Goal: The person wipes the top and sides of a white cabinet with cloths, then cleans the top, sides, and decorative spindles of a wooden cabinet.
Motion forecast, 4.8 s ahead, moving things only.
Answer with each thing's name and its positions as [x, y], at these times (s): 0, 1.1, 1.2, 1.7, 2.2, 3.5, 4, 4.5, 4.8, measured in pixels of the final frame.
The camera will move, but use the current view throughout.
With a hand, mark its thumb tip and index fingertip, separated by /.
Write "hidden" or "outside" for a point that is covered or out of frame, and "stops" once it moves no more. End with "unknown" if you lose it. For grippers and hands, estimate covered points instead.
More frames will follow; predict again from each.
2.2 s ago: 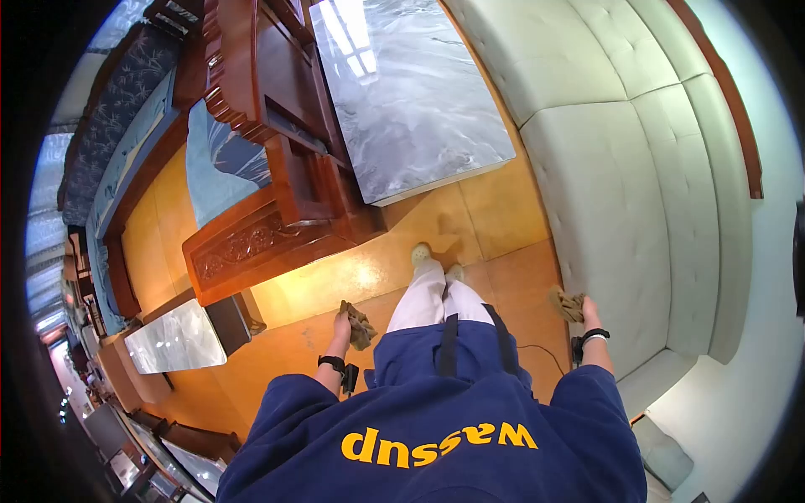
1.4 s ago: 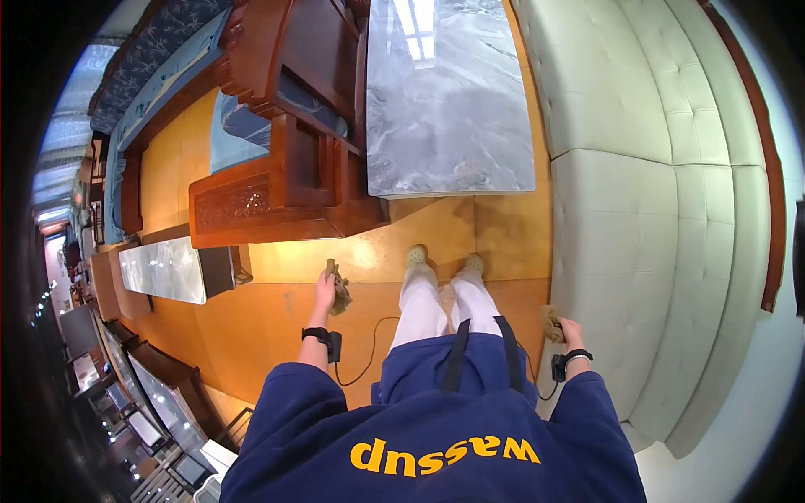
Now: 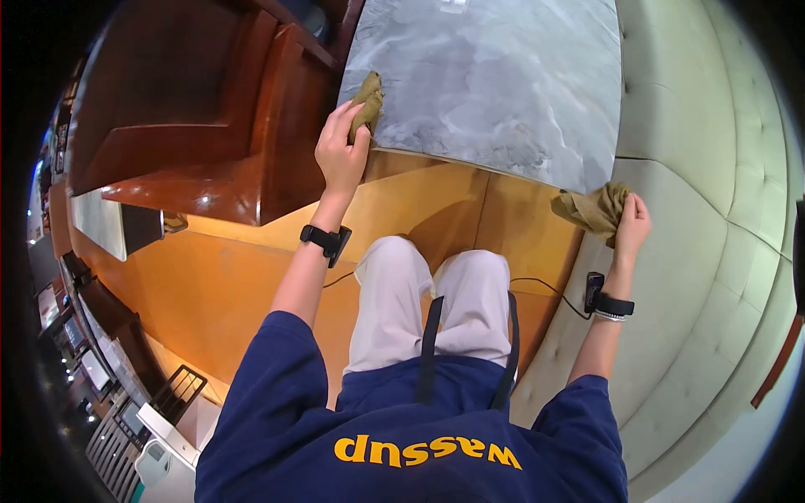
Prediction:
olive green cloth: [366, 103] [422, 128] [423, 128] [355, 127] [394, 147] [338, 143] [366, 142] [349, 145] [357, 149]
olive green cloth: [595, 209] [501, 131] [471, 129] [574, 173] [507, 157] [570, 164] [571, 162] [439, 236] [438, 249]
left hand: [361, 125]/[360, 106] [440, 141]/[445, 129] [451, 146]/[457, 136] [350, 136]/[351, 126] [397, 144]/[402, 135] [367, 145]/[344, 140] [390, 151]/[376, 142] [369, 151]/[345, 143] [372, 154]/[342, 143]
right hand: [631, 196]/[628, 193] [491, 143]/[495, 135] [466, 146]/[472, 140] [587, 167]/[597, 160] [508, 147]/[517, 137] [587, 171]/[594, 165] [584, 175]/[597, 169] [450, 247]/[447, 246] [442, 277]/[433, 273]

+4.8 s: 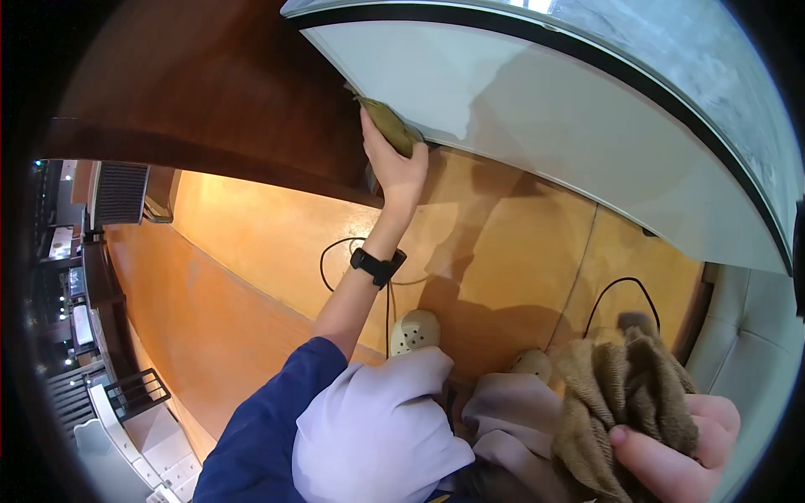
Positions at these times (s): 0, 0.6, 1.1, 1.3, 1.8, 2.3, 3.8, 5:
olive green cloth: [389, 124] [476, 37] [507, 225] [491, 264] [487, 304] [502, 317] [497, 304] hidden
olive green cloth: [623, 409] [667, 280] [656, 269] [630, 274] [575, 248] [606, 251] [558, 238] hidden
left hand: [415, 140]/[363, 107] [493, 83]/[514, 37] [493, 219]/[524, 191] [480, 240]/[525, 206] [521, 259]/[531, 247] [543, 293]/[546, 234] [524, 255]/[537, 235] unknown
right hand: outside [763, 279]/[750, 238] [744, 258]/[722, 219] [698, 275]/[677, 204] [600, 259]/[608, 199] [637, 239]/[632, 208] [602, 238]/[606, 220] unknown

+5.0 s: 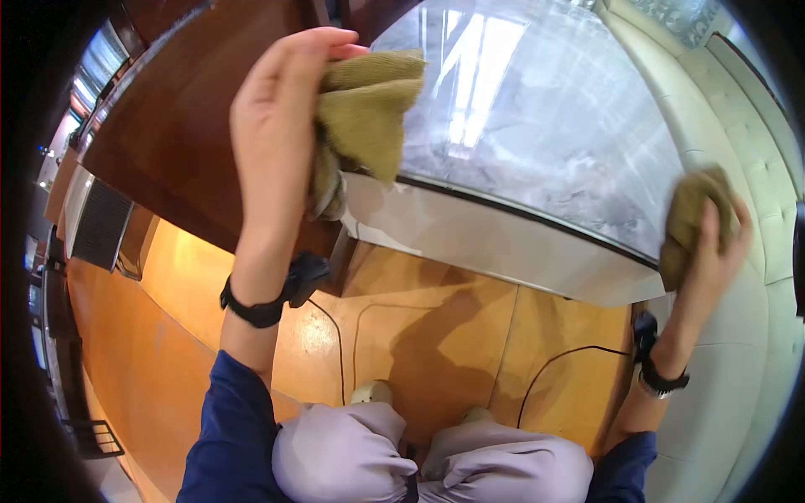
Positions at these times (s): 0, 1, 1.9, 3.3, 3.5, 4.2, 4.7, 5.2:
olive green cloth: [362, 116] [389, 143] hidden [474, 195] [482, 195] [480, 187] stops
olive green cloth: [694, 220] [537, 164] hidden [597, 193] [600, 193] [598, 186] [599, 189] [598, 196]
left hand: [314, 35]/[350, 40] [390, 143]/[400, 120] [438, 158]/[434, 148] [254, 355]/[242, 369] [264, 344]/[248, 355] [317, 457]/[308, 455] [271, 336]/[268, 324] [459, 198]/[492, 128]
right hand: [710, 201]/[723, 187] [544, 173]/[545, 145] [523, 182]/[526, 159] [520, 195]/[512, 150] [520, 198]/[515, 154] [509, 203]/[519, 162] [515, 199]/[517, 155] [535, 193]/[519, 149]

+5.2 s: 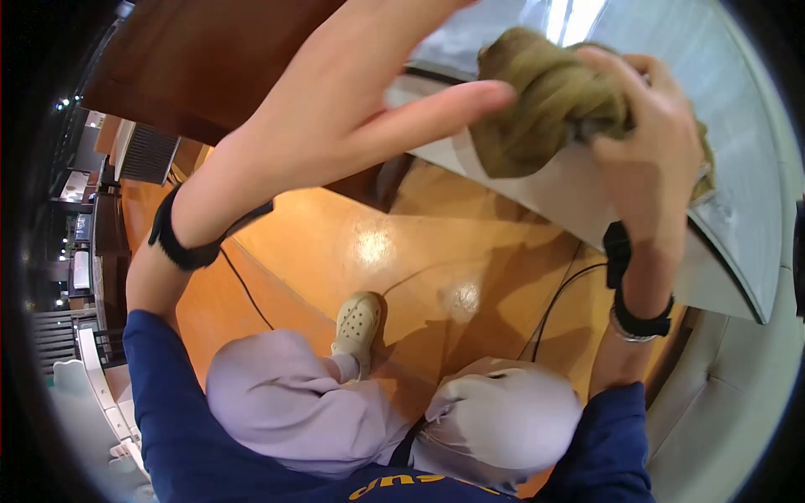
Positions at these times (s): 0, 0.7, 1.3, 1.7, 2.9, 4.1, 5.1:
olive green cloth: [535, 101] hidden hidden hidden [505, 49] [524, 43] [360, 135]
olive green cloth: [696, 153] hidden hidden hidden [735, 239] [746, 243] [574, 65]

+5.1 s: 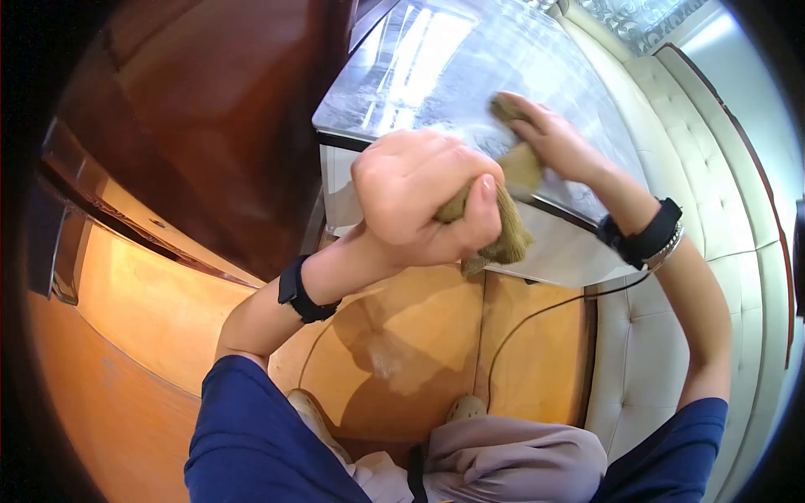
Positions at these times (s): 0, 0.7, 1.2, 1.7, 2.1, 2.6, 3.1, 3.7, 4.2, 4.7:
olive green cloth: [491, 226] [428, 234] [480, 186] [402, 51] [445, 108] [450, 113] [440, 113] [462, 166] [350, 210] [378, 207]
olive green cloth: [518, 141] [522, 75] [574, 139] [623, 226] [560, 208] [589, 181] [653, 240] [558, 196] [542, 198] [541, 194]
left hand: [484, 176]/[483, 182] [421, 185]/[426, 192] [439, 102]/[473, 125] [417, 20]/outside [480, 121]/[481, 98] [482, 127]/[488, 106] [487, 135]/[500, 111] [479, 211]/[513, 202] [365, 239]/[372, 214] [408, 228]/[397, 199]
right hand: [518, 122]/[507, 97] [500, 60]/[491, 48] [489, 157]/[439, 124] [631, 232]/[626, 202] [558, 208]/[554, 186] [601, 165]/[593, 145] [666, 229]/[664, 221] [581, 182]/[576, 152] [560, 182]/[553, 151] [558, 180]/[553, 147]

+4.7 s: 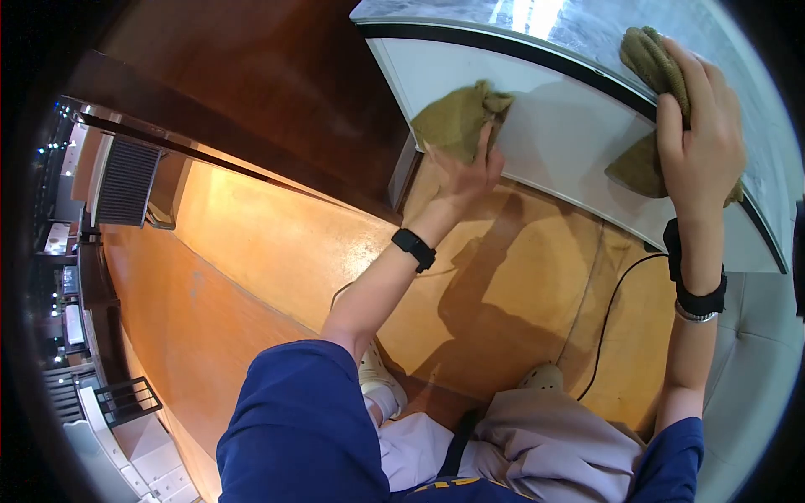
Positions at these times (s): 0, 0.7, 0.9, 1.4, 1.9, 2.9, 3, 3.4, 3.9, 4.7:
olive green cloth: [459, 119] [509, 159] [425, 84] [427, 133] [432, 143] [438, 147] [441, 148] [439, 147] [438, 148] [432, 148]
olive green cloth: [657, 107] [657, 110] [657, 113] [657, 116] [661, 136] [528, 69] [519, 62] [670, 152] [745, 262] [767, 262]
left hand: [499, 149]/[480, 110] [518, 179]/[520, 146] [472, 115]/[449, 72] [435, 126]/[393, 103] [408, 130]/[397, 119] [421, 134]/[397, 123] [422, 133]/[399, 123] [426, 139]/[403, 124] [430, 137]/[402, 125] [427, 132]/[403, 122]
right hand: [678, 90]/[661, 38] [674, 90]/[662, 43] [679, 101]/[678, 49] [678, 102]/[680, 54] [630, 124]/[631, 90] [459, 85]/[430, 68] [448, 65]/[424, 49] [640, 147]/[633, 129] [739, 272]/[741, 256] [771, 261]/[780, 253]

